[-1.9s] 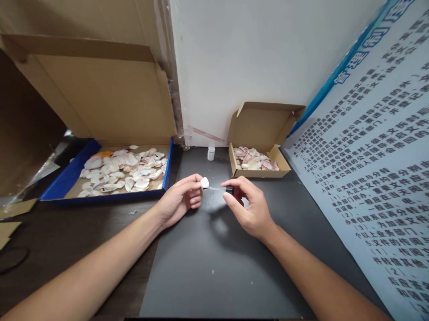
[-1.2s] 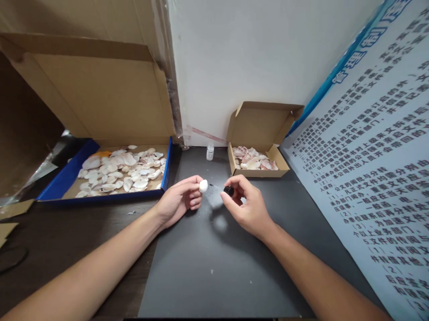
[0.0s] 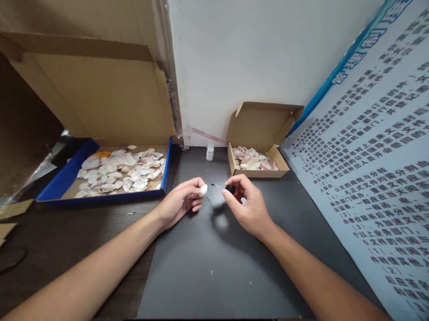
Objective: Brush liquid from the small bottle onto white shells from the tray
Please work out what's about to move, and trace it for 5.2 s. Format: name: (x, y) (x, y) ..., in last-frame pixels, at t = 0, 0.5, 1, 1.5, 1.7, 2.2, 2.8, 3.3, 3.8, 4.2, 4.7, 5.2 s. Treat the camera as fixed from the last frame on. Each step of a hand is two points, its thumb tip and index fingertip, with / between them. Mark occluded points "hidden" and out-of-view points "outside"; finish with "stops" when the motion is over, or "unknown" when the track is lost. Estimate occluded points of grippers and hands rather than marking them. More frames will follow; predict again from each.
small brush with black cap handle: (226, 188) (223, 190) (223, 190) (221, 189) (219, 189) (219, 188) (220, 190) (221, 192) stops
right hand: (225, 192)/(227, 188) (224, 194)/(225, 189) (226, 193)/(225, 189) (223, 195)/(218, 189) (222, 195)/(219, 190) (223, 194)/(219, 190) (221, 197)/(219, 193) (220, 198)/(219, 196) stops

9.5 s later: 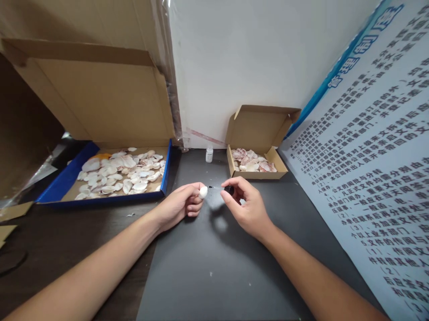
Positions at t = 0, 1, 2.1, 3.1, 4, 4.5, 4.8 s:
small brush with black cap handle: (224, 188) (222, 191) (226, 188) (225, 189) (219, 174) stops
right hand: (223, 194)/(223, 191) (224, 196)/(223, 194) (227, 191)/(225, 190) (226, 192)/(231, 188) (218, 174)/(218, 172) stops

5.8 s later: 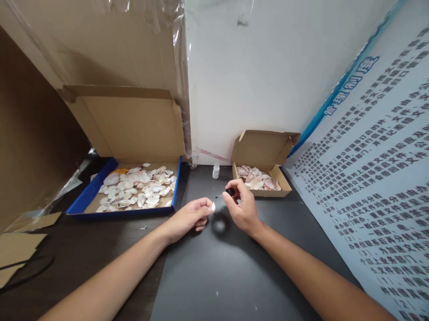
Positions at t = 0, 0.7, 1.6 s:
left hand: (215, 208)/(210, 212) (215, 209)/(209, 211) (209, 215)/(205, 215)

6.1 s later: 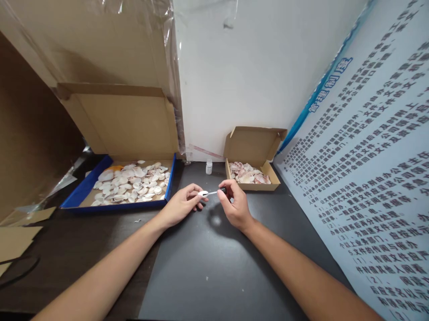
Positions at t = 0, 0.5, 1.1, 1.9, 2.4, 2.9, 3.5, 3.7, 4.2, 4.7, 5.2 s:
small brush with black cap handle: (217, 192) (218, 192) (218, 189) (217, 192) (219, 192) (224, 185) (221, 188) (217, 193) stops
small white shell: (203, 193) (202, 196) (201, 194) (199, 197) (203, 196) (220, 219) (198, 194) (198, 195) (198, 193) (199, 189) (204, 190)
left hand: (206, 195)/(203, 196) (206, 195)/(202, 201) (206, 193)/(200, 197) (204, 195)/(199, 199) (204, 195)/(202, 200) (215, 213)/(217, 209) (201, 193)/(200, 196) (202, 195)/(202, 195) (201, 188)/(200, 189) (203, 190)/(195, 190) (205, 192)/(202, 197)
right hand: (218, 192)/(219, 189) (219, 192)/(221, 190) (219, 189)/(216, 190) (218, 192)/(215, 192) (220, 191)/(219, 190) (229, 183)/(228, 184) (226, 185)/(224, 186) (221, 189)/(220, 190) (221, 189)/(220, 189) (220, 190)/(219, 190) (218, 191)/(218, 191)

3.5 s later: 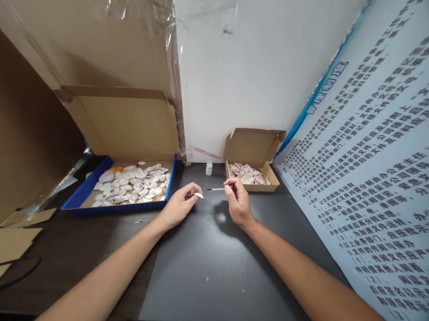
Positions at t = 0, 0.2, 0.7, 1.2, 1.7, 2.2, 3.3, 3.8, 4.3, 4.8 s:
right hand: (226, 186)/(224, 187) (221, 190)/(220, 191) (221, 190)/(220, 190) (220, 191)/(219, 191) (218, 192)/(218, 192) (216, 194)/(216, 192) (218, 192)/(216, 192) stops

